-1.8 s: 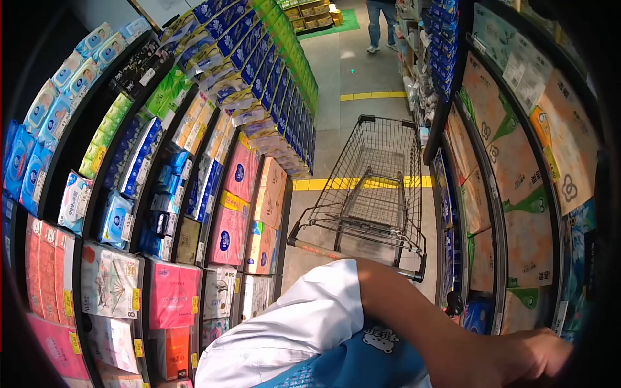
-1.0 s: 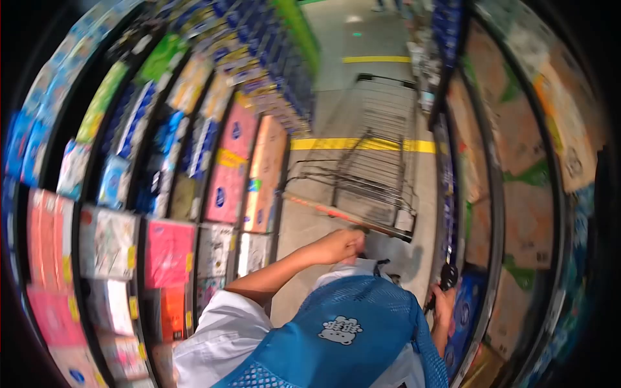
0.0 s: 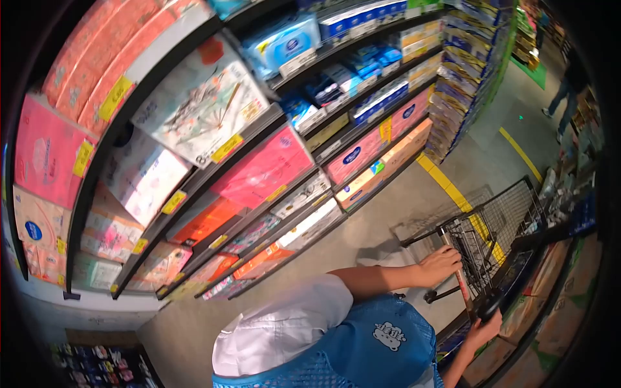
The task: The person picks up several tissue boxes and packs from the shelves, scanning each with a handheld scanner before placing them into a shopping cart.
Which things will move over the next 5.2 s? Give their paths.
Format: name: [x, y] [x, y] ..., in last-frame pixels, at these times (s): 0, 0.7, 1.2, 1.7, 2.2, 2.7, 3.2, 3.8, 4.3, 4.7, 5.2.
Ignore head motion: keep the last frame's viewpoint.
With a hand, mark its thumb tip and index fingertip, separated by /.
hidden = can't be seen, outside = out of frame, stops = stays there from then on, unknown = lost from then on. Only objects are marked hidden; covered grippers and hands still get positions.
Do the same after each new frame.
black wire shopping cart: [480, 238] [464, 255] [472, 255] [479, 246] [482, 240] [485, 240] [477, 250] [484, 244] stops
black handheld scanner: [488, 305] [449, 293] [457, 294] [470, 283] [471, 277] [472, 276] [473, 274] [472, 279] stops
pair of yellow-and-white tissue packs: [420, 41] [420, 41] [420, 41] [420, 39] [422, 37] [416, 37] [438, 78] [477, 255] [462, 248] stops
left hand: [449, 272]/[454, 269] [420, 280]/[426, 280] [414, 159]/[418, 153] [411, 39]/[397, 43] [417, 42]/[402, 39] [411, 40]/[396, 45] [454, 77]/[444, 70] [480, 233]/[482, 222] [445, 187]/[449, 187] [428, 82]/[431, 80] outside
right hand: [480, 321]/[498, 307] [443, 311]/[456, 297] [453, 311]/[465, 297] [466, 298]/[477, 288] [469, 293]/[479, 284] [470, 291]/[479, 284] [469, 292]/[480, 281] [469, 294]/[478, 286] stops

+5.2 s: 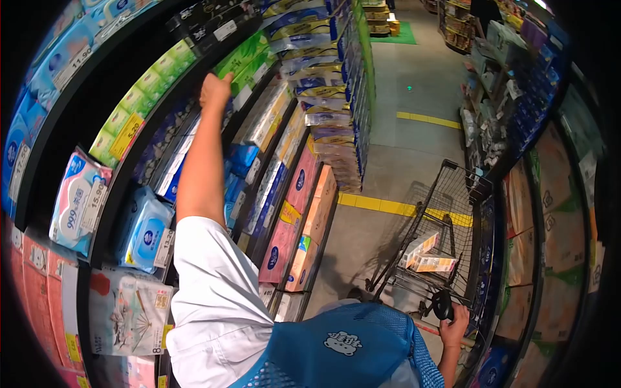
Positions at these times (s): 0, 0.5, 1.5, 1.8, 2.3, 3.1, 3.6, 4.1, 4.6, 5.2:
black wire shopping cart: [439, 242] [442, 241] [449, 252] [447, 252] [436, 241] [424, 253] [428, 291] [423, 321] [400, 338] [378, 358]
black handheld scanner: [442, 305] [441, 304] [441, 304] [442, 304] [440, 304] [448, 302] [445, 321] [443, 350] [424, 370] [396, 382]
pair of green tissue packs: [243, 62] [244, 56] [317, 80] [443, 217] [435, 254] stops
left hand: [232, 74]/[214, 81] [235, 71]/[216, 75] [311, 117]/[288, 105] [426, 230]/[414, 212] [403, 294]/[408, 287] [399, 293]/[397, 292] [398, 313]/[399, 311] [395, 352]/[396, 350] outside outside
right hand: [445, 318]/[452, 306] [445, 317]/[451, 305] [444, 318]/[450, 305] [445, 318]/[451, 305] [444, 317]/[450, 305] [449, 316]/[457, 300] [447, 334]/[453, 321] [448, 361]/[453, 350] [428, 380]/[434, 372] outside/[406, 383]

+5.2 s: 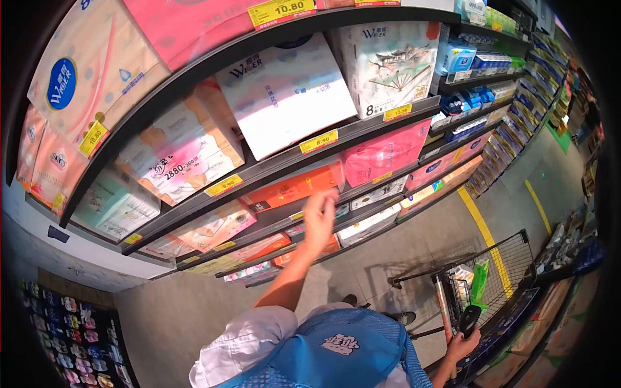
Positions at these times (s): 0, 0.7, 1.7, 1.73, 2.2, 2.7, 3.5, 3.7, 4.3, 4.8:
black wire shopping cart: [479, 283] [481, 283] [482, 284] [482, 283] [484, 283] [489, 284] [498, 294] [498, 297] [496, 297] [480, 282]
white tissue pack with fan print: [393, 68] [393, 68] [393, 68] [393, 68] [389, 67] [387, 64] [476, 93] [512, 146] [505, 267] [505, 267]
left hand: [329, 199]/[334, 194] [267, 123]/[255, 123] [261, 127]/[242, 117] [264, 126]/[245, 115] [377, 66]/[339, 44] [387, 64]/[353, 62] [460, 127]/[431, 77] [499, 176]/[506, 137] [492, 263]/[494, 255] [366, 284]/[367, 282]

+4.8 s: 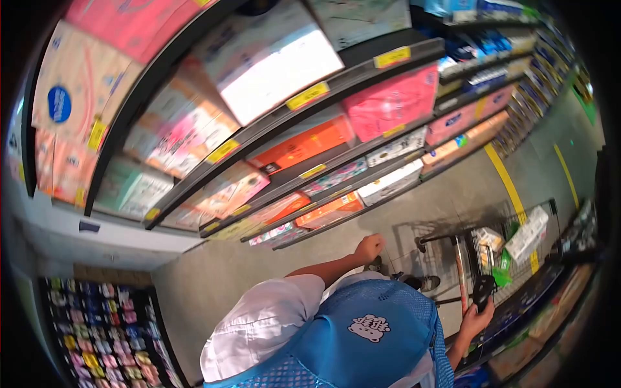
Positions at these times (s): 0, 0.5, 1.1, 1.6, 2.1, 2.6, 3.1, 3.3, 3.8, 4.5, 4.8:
black wire shopping cart: [500, 252] [501, 254] [500, 254] [509, 258] [515, 255] [516, 256] [519, 271] [519, 272] [520, 273] [501, 255] [501, 254]
pink tissue pack: [392, 102] [392, 102] [392, 102] [393, 101] [395, 97] [405, 100] [460, 127] [515, 191] [511, 258] stops
left hand: [381, 244]/[382, 243] [329, 254]/[330, 252] [337, 167]/[335, 161] [354, 99]/[352, 103] [374, 111]/[349, 103] [384, 135]/[361, 106] [458, 155]/[449, 108] [535, 228]/[548, 190] [498, 253]/[507, 251] [348, 262]/[349, 257] [320, 271]/[320, 267]

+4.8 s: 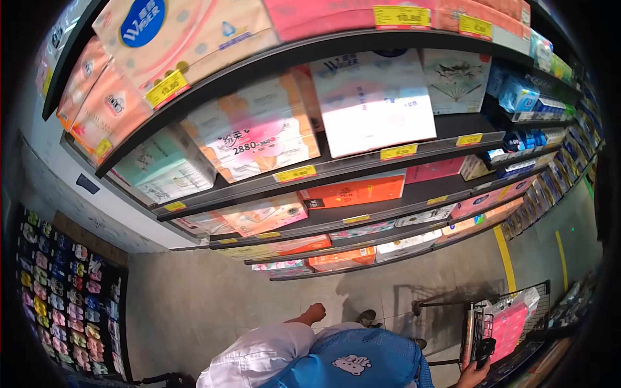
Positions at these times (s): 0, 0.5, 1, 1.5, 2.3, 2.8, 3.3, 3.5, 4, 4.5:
black wire shopping cart: [503, 322] [502, 332] [485, 349] [454, 364] [409, 362] [411, 360] [411, 364] [414, 369] [415, 382] outside
black handheld scanner: [484, 351] [488, 346] [470, 352] [438, 366] [390, 365] [390, 366] [387, 367] [388, 366] [385, 366] [380, 370]
orange-and-white 2880 tissue pack: [252, 129] [252, 129] [252, 129] [252, 129] [246, 136] [239, 139] [232, 199] [228, 228] [343, 341] [431, 387]
left hand: [324, 315]/[324, 311] [330, 313]/[331, 309] [308, 335]/[309, 331] [218, 213]/[207, 200] [239, 162]/[228, 150] [238, 164]/[224, 150] [224, 186]/[200, 166] [211, 205]/[183, 184] [298, 288]/[282, 240] [428, 337]/[433, 325]
right hand: [477, 360]/[487, 356] [478, 358]/[492, 353] [461, 362]/[474, 357] [428, 376]/[441, 371] [379, 374]/[390, 373] [379, 376]/[391, 376] [376, 376]/[388, 374] [374, 377]/[391, 375] [372, 376]/[384, 376] [368, 379]/[378, 380]

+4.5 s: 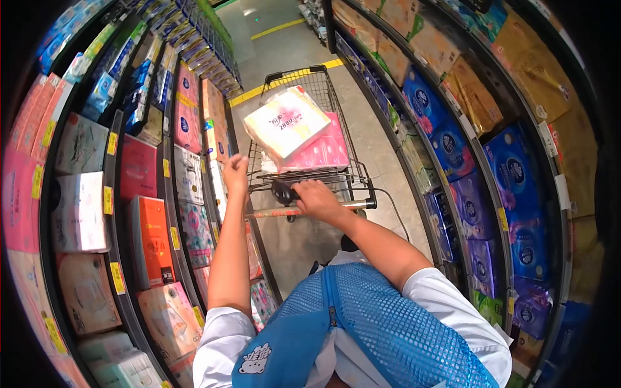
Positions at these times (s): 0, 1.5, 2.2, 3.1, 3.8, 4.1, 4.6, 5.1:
black wire shopping cart: [306, 141] [300, 165] [289, 194] [342, 242] [379, 293] [391, 316] [411, 339] [436, 349]
black handheld scanner: [283, 192] [287, 201] [288, 229] [330, 299] [362, 325] [371, 343] [392, 369] [420, 381]
left hand: [243, 156]/[237, 154] [270, 221]/[268, 222] [273, 247]/[268, 247] [302, 300]/[300, 302] [336, 327]/[328, 323] [344, 341]/[336, 335] [365, 360]/[359, 354] [393, 373]/[385, 369]
right hand: [299, 201]/[298, 190] [303, 213]/[300, 197] [306, 237]/[299, 225] [343, 302]/[341, 291] [374, 329]/[374, 319] [380, 350]/[381, 340] [397, 373]/[400, 366] [426, 381]/[428, 377]

